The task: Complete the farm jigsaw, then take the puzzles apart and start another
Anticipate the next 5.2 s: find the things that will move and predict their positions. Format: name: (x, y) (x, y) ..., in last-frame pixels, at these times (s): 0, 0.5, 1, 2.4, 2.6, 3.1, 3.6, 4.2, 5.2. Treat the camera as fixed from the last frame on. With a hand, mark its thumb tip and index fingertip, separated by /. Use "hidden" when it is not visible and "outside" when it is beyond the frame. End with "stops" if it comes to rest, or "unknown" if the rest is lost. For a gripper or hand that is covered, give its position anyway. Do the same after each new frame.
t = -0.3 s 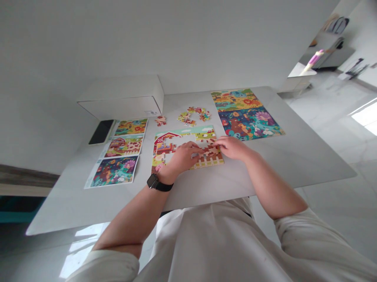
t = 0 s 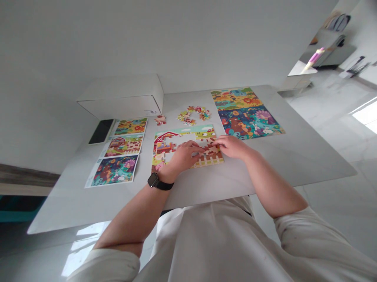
red barn puzzle piece: hidden hidden hidden hidden hidden (197, 109) (197, 109) (193, 110) (179, 142)
left hand: (200, 154)/(204, 152) (199, 146)/(202, 144) (199, 147)/(201, 145) (164, 122)/(170, 121) (155, 124)/(159, 136) (142, 126)/(148, 126) (143, 126)/(150, 127) (134, 124)/(144, 127) (177, 139)/(175, 143)
right hand: (221, 146)/(211, 146) (221, 146)/(212, 147) (218, 145)/(210, 146) (211, 148)/(203, 147) (212, 145)/(204, 144) (221, 112)/(220, 118) (205, 113)/(206, 109) (198, 114)/(199, 107) (190, 139)/(191, 134)

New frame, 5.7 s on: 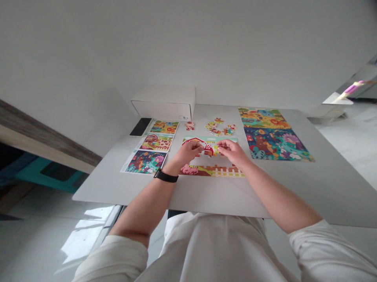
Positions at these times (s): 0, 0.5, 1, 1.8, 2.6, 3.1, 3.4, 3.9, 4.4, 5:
red barn puzzle piece: (209, 150) (208, 149) (207, 149) (206, 142) (205, 145) (205, 146) (204, 146) (204, 146) (205, 145) hidden
left hand: (205, 147)/(200, 153) (203, 147)/(197, 153) (203, 147)/(199, 153) (193, 145)/(196, 142) (202, 156)/(208, 152) (202, 156)/(208, 151) (201, 156)/(207, 151) (201, 156)/(208, 151) (204, 158)/(207, 151) (205, 157)/(207, 150)
right hand: (216, 149)/(216, 146) (216, 150)/(217, 147) (215, 154)/(216, 152) (212, 145)/(212, 143) (211, 149)/(208, 146) (210, 149)/(207, 146) (210, 149)/(207, 147) (210, 149)/(207, 148) (210, 150)/(206, 148) (208, 154)/(203, 148)

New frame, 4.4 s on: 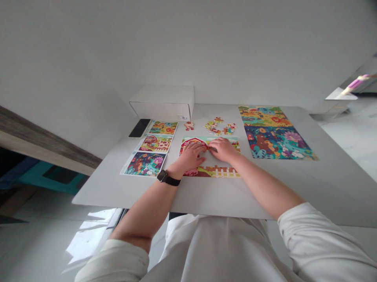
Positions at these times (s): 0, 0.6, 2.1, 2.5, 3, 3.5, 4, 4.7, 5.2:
red and yellow puzzle piece: (210, 130) (210, 130) (218, 130) (217, 131) (219, 127) (212, 146) (210, 148) (207, 147) (207, 146)
left hand: (203, 158)/(207, 151) (204, 157)/(207, 150) (175, 126)/(182, 136) (173, 126)/(181, 136) (184, 130)/(185, 135) (208, 146)/(202, 149) (207, 148)/(201, 154) (203, 146)/(199, 151) (196, 140)/(194, 146)
right hand: (209, 150)/(206, 148) (208, 154)/(202, 149) (218, 133)/(218, 129) (216, 135)/(215, 129) (220, 131)/(218, 124) (218, 148)/(215, 141) (222, 144)/(219, 141) (214, 154)/(211, 148) (215, 151)/(211, 148)

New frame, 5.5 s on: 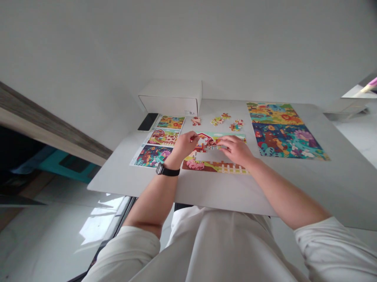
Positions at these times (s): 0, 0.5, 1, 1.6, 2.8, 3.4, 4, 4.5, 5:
left hand: (198, 139)/(198, 141) (201, 150)/(205, 148) (203, 156)/(207, 151) (204, 155)/(207, 150) (210, 160)/(214, 152) (209, 159)/(213, 151) (204, 142)/(206, 137) (202, 140)/(204, 134) (205, 141)/(207, 136)
right hand: (220, 148)/(216, 146) (216, 152)/(213, 149) (215, 152)/(212, 150) (216, 153)/(212, 151) (217, 155)/(214, 154) (232, 139)/(228, 138) (245, 130)/(244, 129) (236, 131)/(239, 126) (235, 128)/(234, 126)

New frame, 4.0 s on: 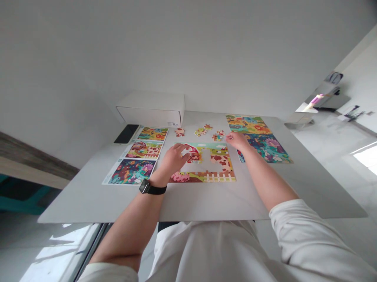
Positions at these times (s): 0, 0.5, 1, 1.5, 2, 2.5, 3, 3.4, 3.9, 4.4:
teal and yellow puzzle piece: (217, 137) (217, 137) (217, 137) (208, 137) (208, 136) (214, 148) (213, 161) (210, 159) (209, 159) (204, 162)
left hand: (189, 153)/(191, 148) (187, 151)/(188, 146) (190, 153)/(191, 148) (188, 153)/(191, 148) (187, 153)/(191, 148) (196, 151)/(196, 151) (201, 156)/(197, 160) (198, 155)/(194, 160) (185, 144)/(180, 153) (197, 158)/(191, 163)
right hand: (226, 140)/(225, 139) (219, 141)/(220, 136) (217, 138)/(216, 136) (210, 142)/(210, 137) (211, 139)/(210, 134) (218, 144)/(215, 144) (215, 158)/(210, 155) (210, 162)/(207, 158) (210, 162)/(208, 158) (208, 164)/(205, 160)

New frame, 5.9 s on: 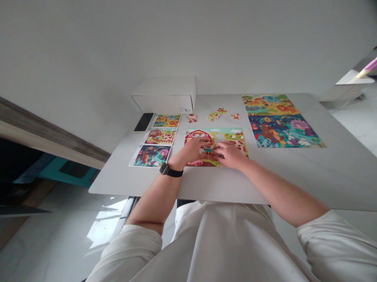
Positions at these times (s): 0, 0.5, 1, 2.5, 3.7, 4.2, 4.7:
brown and cream spotted puzzle piece: (235, 116) (235, 116) (235, 116) (235, 116) (236, 116) (233, 136) (223, 144)
left hand: (209, 158)/(211, 147) (210, 157)/(211, 146) (206, 153)/(210, 147) (192, 127)/(194, 141) (199, 134)/(200, 132) (209, 141)/(210, 138) (216, 150)/(219, 141)
right hand: (214, 157)/(211, 156) (214, 159)/(211, 157) (215, 159)/(211, 158) (245, 129)/(239, 124) (235, 116)/(240, 115) (236, 134)/(239, 134) (227, 142)/(228, 142)

